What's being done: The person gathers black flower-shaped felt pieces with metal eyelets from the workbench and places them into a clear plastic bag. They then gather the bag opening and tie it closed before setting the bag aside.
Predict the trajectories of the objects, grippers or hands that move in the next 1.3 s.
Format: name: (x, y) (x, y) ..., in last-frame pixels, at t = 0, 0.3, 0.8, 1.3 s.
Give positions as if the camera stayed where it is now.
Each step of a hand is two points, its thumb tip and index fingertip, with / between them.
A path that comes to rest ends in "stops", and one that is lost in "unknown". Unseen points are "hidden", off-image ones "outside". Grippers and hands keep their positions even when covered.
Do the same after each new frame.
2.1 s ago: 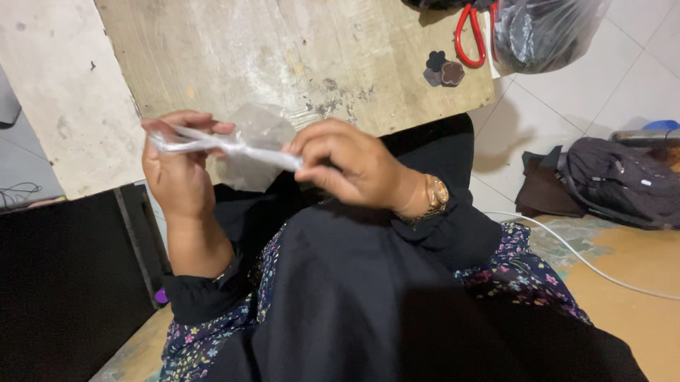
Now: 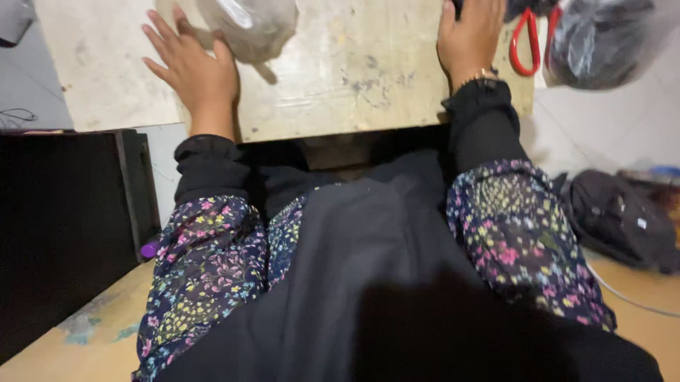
knotted clear plastic bag: (250, 24) (257, 14) outside outside
left hand: (218, 40)/(172, 9) (273, 25)/outside outside outside

